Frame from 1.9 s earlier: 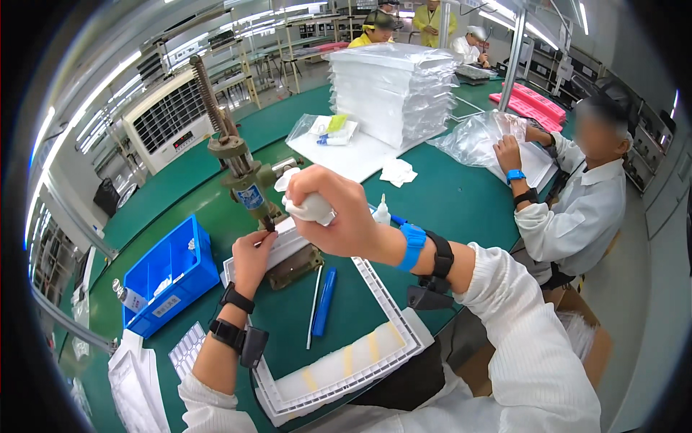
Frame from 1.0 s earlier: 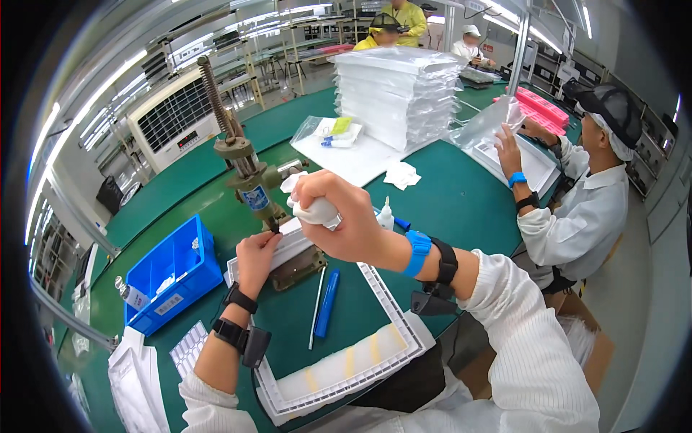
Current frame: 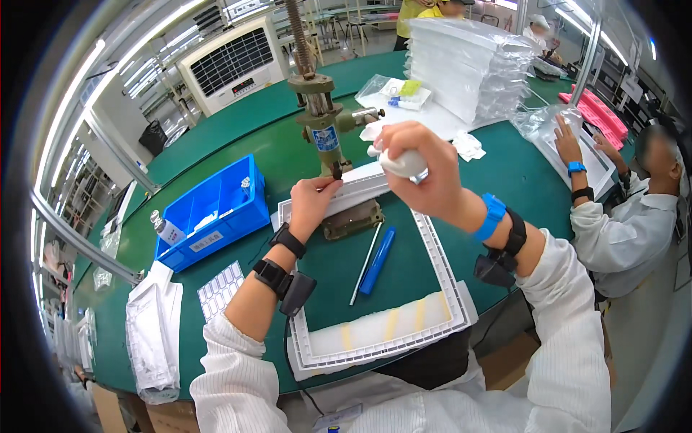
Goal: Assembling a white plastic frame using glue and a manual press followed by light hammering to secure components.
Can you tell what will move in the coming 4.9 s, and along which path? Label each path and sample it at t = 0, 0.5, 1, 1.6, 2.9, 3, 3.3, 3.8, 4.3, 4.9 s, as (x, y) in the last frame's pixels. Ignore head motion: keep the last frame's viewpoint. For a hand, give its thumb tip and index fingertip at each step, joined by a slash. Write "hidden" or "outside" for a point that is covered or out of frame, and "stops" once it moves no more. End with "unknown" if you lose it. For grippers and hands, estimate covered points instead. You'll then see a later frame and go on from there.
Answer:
cloth-wrapped press lever: (387, 147) (389, 154) (392, 167) (386, 156) (386, 158) (385, 157) (380, 136) (383, 162) (382, 166) (382, 168)
right hand: (390, 166)/(393, 151) (392, 167)/(396, 155) (396, 202)/(398, 198) (391, 222)/(399, 218) (381, 224)/(399, 218) (382, 223)/(399, 217) (374, 203)/(384, 198) (379, 232)/(396, 227) (373, 228)/(391, 228) (375, 229)/(390, 228)

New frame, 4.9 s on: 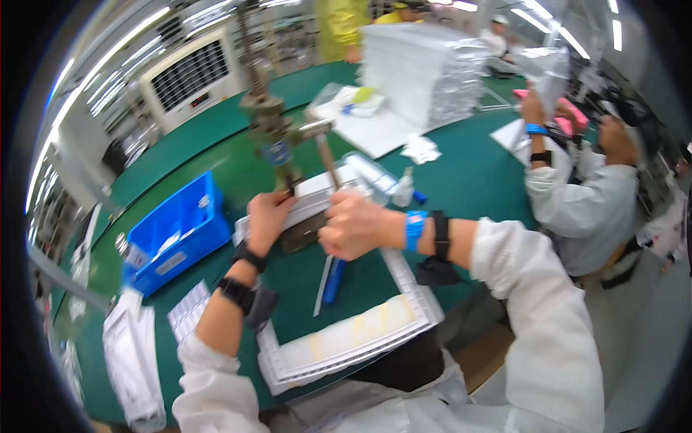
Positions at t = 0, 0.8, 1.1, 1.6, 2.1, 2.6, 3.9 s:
cloth-wrapped press lever: (333, 179) (329, 176) (329, 177) (338, 172) (341, 170) (301, 75) (289, 88)
small glue bottle with needle tip: (403, 191) (403, 191) (403, 191) (403, 191) (403, 191) (403, 191) (427, 238)
left hand: (295, 198)/(288, 196) (292, 200)/(285, 198) (293, 200)/(287, 200) (298, 197)/(291, 196) (298, 197)/(293, 194) (270, 189)/(270, 188) (233, 307)/(233, 291)
right hand: (331, 240)/(346, 237) (328, 241)/(344, 239) (328, 239)/(343, 237) (333, 237)/(349, 235) (334, 235)/(351, 232) (286, 33)/(277, 40) (433, 241)/(431, 229)

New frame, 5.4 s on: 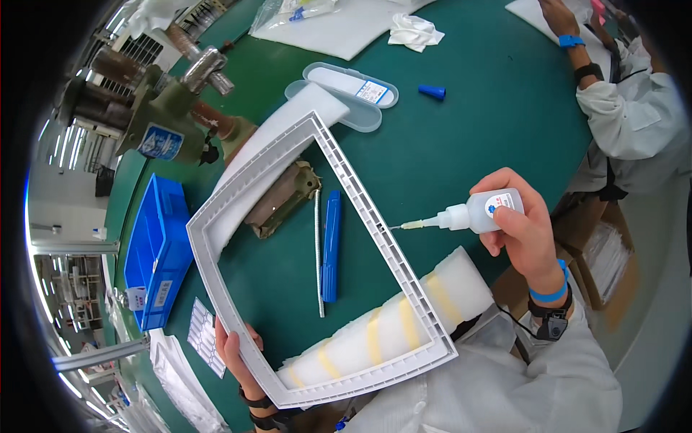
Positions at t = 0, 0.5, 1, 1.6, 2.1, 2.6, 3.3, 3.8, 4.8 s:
white rectangular plastic frame: (311, 271) (309, 271) (309, 271) (309, 271) (310, 271) (330, 272) stops
small glue bottle with needle tip: (487, 212) (478, 211) (476, 213) (477, 214) (488, 211) (503, 335) (472, 373) (466, 399) (468, 400)
left hand: (230, 330)/(230, 308) (225, 334)/(226, 311) (224, 336)/(218, 307) (222, 335)/(218, 308) (221, 335)/(223, 313) (222, 327)/(215, 292) (228, 328)/(222, 291) stops
right hand: (497, 206)/(478, 192) (477, 212)/(467, 193) (478, 222)/(464, 194) (479, 223)/(466, 195) (491, 215)/(475, 189) (507, 355)/(497, 312) (464, 388)/(456, 368) (455, 405)/(444, 399) (460, 416)/(454, 398)

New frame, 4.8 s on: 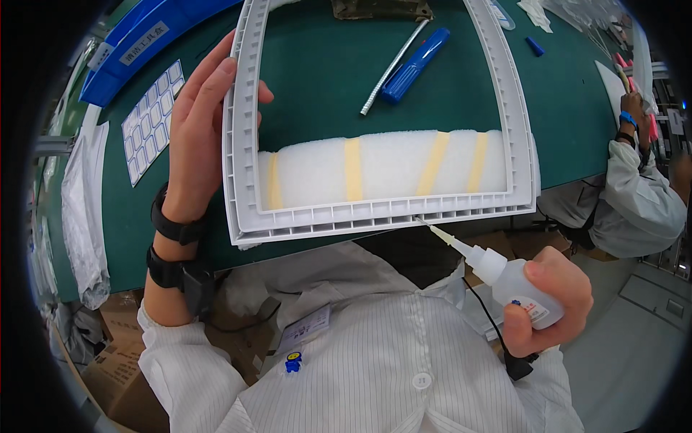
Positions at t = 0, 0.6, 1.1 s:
white rectangular plastic frame: (377, 102) (379, 86) (401, 62)
small glue bottle with needle tip: (521, 289) (549, 211) (557, 141)
left hand: (226, 68)/(245, 36) (239, 74)/(250, 53) (394, 265)/(419, 208)
right hand: (507, 312)/(530, 265) (570, 218)/(553, 187) (582, 150)/(557, 127)

